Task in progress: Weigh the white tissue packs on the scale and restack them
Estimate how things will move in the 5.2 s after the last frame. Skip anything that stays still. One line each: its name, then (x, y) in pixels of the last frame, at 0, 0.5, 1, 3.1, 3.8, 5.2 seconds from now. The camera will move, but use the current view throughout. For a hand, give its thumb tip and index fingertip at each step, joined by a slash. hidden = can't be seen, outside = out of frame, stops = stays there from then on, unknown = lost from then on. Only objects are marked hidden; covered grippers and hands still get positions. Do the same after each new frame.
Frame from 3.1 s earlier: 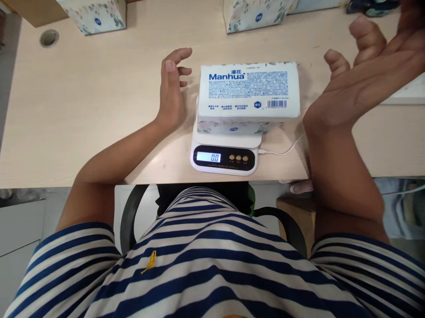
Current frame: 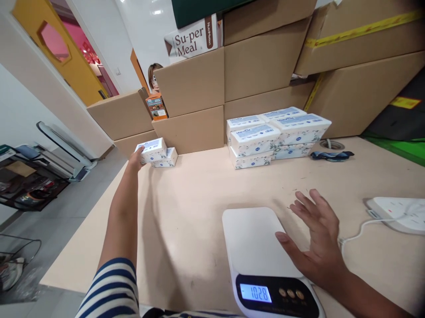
white Manhua tissue pack: (152, 150) (158, 147) (165, 147) (168, 146) stops
white Manhua tissue pack: (254, 140) (254, 140) (254, 140) (254, 140) (243, 142) (238, 240)
left hand: (145, 145)/(143, 149) (151, 141)/(148, 146) (157, 142)/(155, 147) unknown
right hand: (275, 227)/(289, 205) (277, 227)/(275, 210) (275, 230)/(273, 211) (266, 230)/(267, 211) (254, 152)/(243, 129) (263, 247)/(237, 206)

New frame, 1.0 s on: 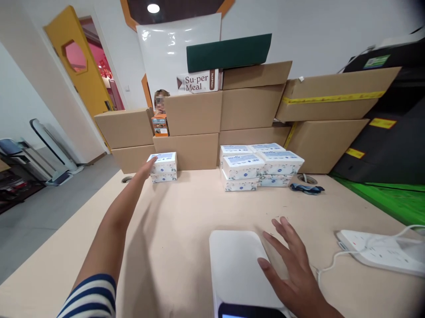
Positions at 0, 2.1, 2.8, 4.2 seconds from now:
white Manhua tissue pack: (242, 166) (242, 166) (236, 168) (226, 260)
right hand: (262, 256)/(260, 236) (253, 255)/(254, 234) (246, 177)/(236, 156) (250, 275)/(227, 228)

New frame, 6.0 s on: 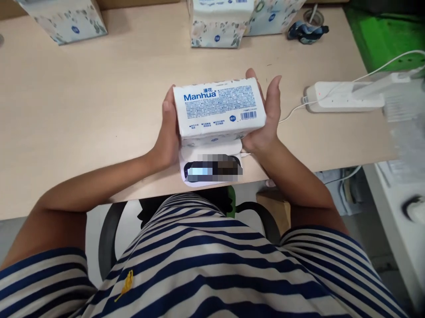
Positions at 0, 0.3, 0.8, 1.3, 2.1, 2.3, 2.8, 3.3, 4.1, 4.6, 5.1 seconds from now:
white Manhua tissue pack: (218, 112) (217, 109) (218, 111) (219, 116) (229, 119) (223, 122) (219, 122) (218, 123) (218, 123) (222, 123) (222, 124)
left hand: (158, 99)/(190, 89) (162, 104)/(190, 84) (162, 116)/(185, 86) unknown
right hand: (219, 112)/(236, 64) (277, 74)/(245, 65) (275, 81)/(237, 78) (284, 74)/(233, 93) (297, 74)/(261, 88) (274, 78)/(239, 85) (273, 77)/(236, 88) unknown

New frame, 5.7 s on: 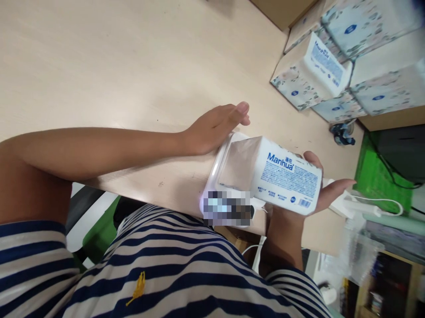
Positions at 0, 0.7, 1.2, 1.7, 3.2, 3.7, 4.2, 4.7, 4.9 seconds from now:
white Manhua tissue pack: (274, 174) (272, 173) (268, 188) outside hidden outside outside stops
white Manhua tissue pack: (309, 72) (309, 72) (309, 72) (309, 72) (309, 72) (309, 72) (313, 57) (285, 73) (286, 73)
left hand: (247, 101)/(249, 127) (230, 89)/(243, 92) (231, 242)/(331, 179) (130, 2)/outside (132, 58)/(124, 36) (130, 58)/(123, 36) (125, 43)/(117, 22) (125, 38)/(117, 17) (125, 35)/(115, 17)
right hand: (359, 174)/(303, 159) (382, 186)/(329, 158) (254, 201)/(336, 162) (212, 27)/outside unknown

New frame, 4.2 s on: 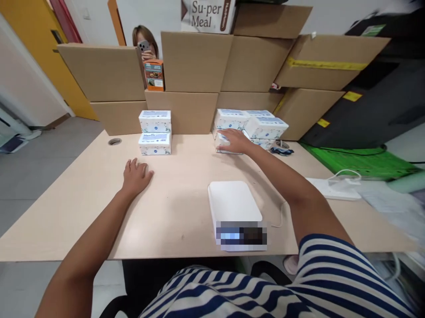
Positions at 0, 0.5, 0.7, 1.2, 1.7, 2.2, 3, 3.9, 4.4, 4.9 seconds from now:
white Manhua tissue pack: (227, 142) (223, 149) (224, 148) (235, 184) (240, 193) (247, 189) (247, 189) (247, 189) (247, 189) (244, 210)
left hand: (151, 172)/(146, 166) (151, 170)/(146, 165) (151, 169)/(145, 165) (154, 171)/(147, 163) (156, 170)/(145, 161) (158, 168)/(147, 158) (199, 183)/(209, 165) (221, 210)/(209, 164) (204, 208)/(202, 166) (226, 233)/(231, 215)
right hand: (219, 148)/(218, 133) (218, 159)/(219, 140) (220, 160)/(223, 138) (243, 201)/(230, 168) (248, 210)/(233, 179) (269, 179)/(252, 153) (302, 173)/(280, 153) (304, 222)/(297, 168) (307, 220)/(293, 165) (245, 225)/(239, 206)

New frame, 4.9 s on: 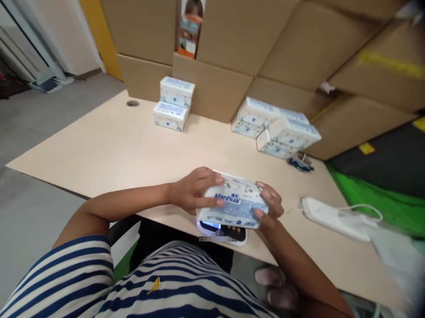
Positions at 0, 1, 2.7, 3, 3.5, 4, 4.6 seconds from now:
white Manhua tissue pack: (231, 202) hidden (169, 96) stops
white Manhua tissue pack: (292, 133) (292, 133) (292, 133) (291, 119) (284, 130) (241, 177) (228, 186)
left hand: (205, 215)/(215, 202) (149, 136)/(137, 118) unknown

